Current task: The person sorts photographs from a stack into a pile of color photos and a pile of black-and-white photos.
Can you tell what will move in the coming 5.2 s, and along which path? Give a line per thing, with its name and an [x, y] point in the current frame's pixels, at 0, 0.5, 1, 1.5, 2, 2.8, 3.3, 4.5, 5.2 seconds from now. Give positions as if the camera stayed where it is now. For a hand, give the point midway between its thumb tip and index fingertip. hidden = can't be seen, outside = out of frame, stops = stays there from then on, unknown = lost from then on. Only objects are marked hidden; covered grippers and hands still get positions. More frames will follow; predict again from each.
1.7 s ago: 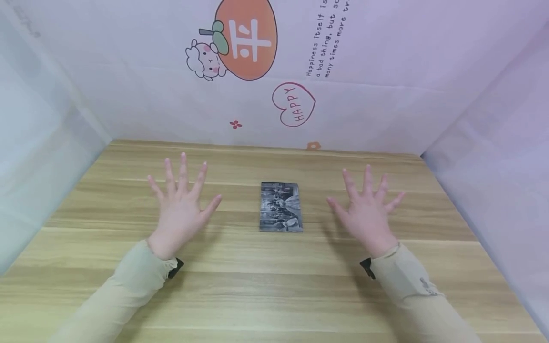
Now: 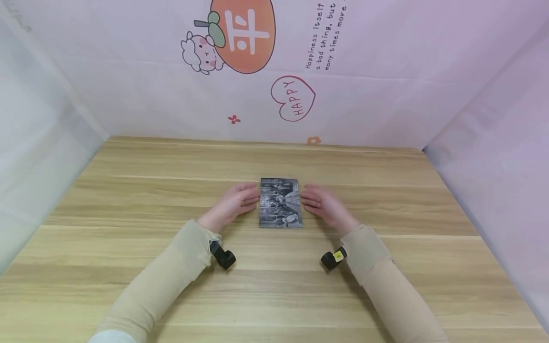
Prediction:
black-and-white group photo: [280, 203] [281, 202] [267, 196] [226, 198] [209, 207] stops
left hand: [261, 187] [263, 188] [251, 189] [209, 189] [196, 199] [196, 204] [203, 192] [265, 188] [267, 195]
right hand: [313, 188] [313, 185] [299, 182] [253, 190] [234, 198] [231, 200] [243, 185] [308, 180] [309, 192]

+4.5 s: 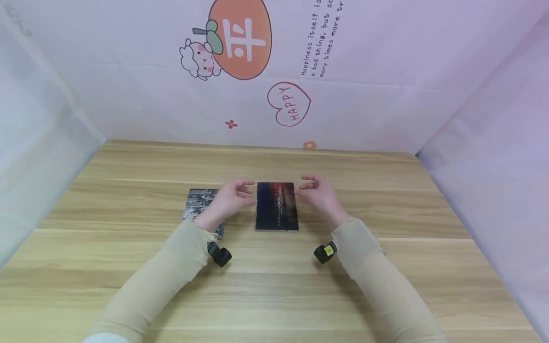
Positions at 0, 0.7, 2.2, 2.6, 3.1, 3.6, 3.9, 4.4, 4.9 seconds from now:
dark red and blue sunset photo: [277, 206] [277, 206] [278, 207] [281, 203] [295, 198] [326, 204] [341, 207] [348, 213] [349, 215]
left hand: [261, 191] [263, 198] [264, 201] [267, 197] [279, 193] [309, 201] [324, 205] [332, 211] [332, 211]
right hand: [304, 184] [304, 195] [298, 199] [302, 192] [317, 190] [346, 196] [360, 201] [366, 207] [366, 210]

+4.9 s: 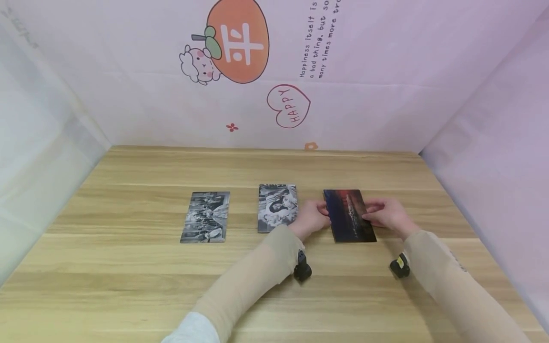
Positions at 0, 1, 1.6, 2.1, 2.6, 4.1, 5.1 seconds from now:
left hand: [333, 212] [331, 205] [309, 206] [284, 203] [266, 200] [267, 204] [258, 197]
right hand: [368, 210] [360, 205] [327, 208] [310, 205] [306, 203] [301, 206] [297, 197]

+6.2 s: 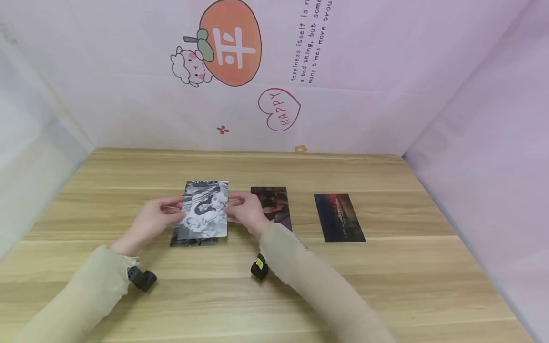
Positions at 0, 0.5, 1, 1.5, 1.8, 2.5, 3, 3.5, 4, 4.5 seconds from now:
black-and-white portrait photo: [204, 210] [196, 218] [198, 221] [198, 222] [200, 223] stops
left hand: [190, 206] [181, 215] [182, 220] [183, 221] [183, 219] [204, 209] [232, 205] [248, 202] [255, 202] [256, 202]
right hand: [230, 203] [220, 211] [220, 214] [221, 214] [221, 212] [241, 203] [266, 202] [285, 197] [296, 197] [295, 200]

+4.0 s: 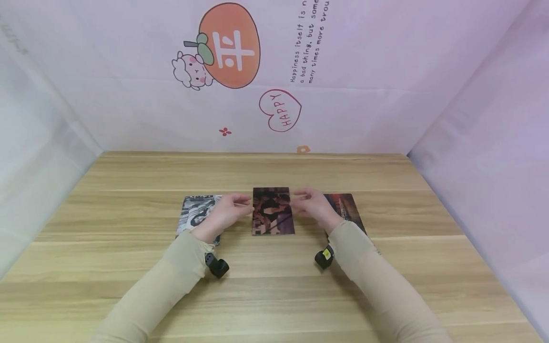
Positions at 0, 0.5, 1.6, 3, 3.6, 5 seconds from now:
reddish-brown color portrait photo: [273, 211] [273, 211] [272, 210] [273, 207] [285, 206] [331, 215]
left hand: [257, 202] [259, 203] [261, 207] [262, 203] [271, 202] [318, 212]
right hand: [298, 197] [297, 200] [295, 204] [296, 198] [308, 197] [352, 206]

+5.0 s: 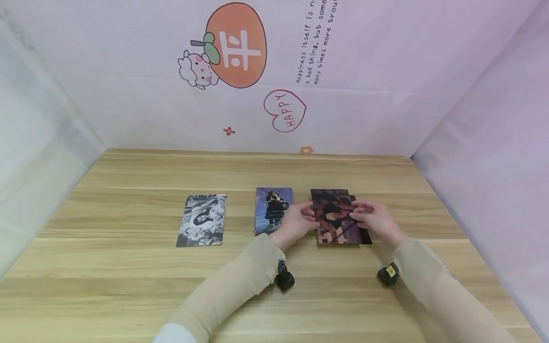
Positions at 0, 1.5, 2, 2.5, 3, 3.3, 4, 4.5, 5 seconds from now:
reddish-brown color portrait photo: [335, 216] [346, 219] [346, 220] stops
left hand: [322, 213] [332, 225] [332, 224] [335, 214] [336, 209] [330, 210] [299, 203] [273, 195] [262, 194]
right hand: [356, 208] [364, 215] [364, 215] [365, 211] [358, 205] [349, 208] [331, 204] [319, 201] [308, 201]

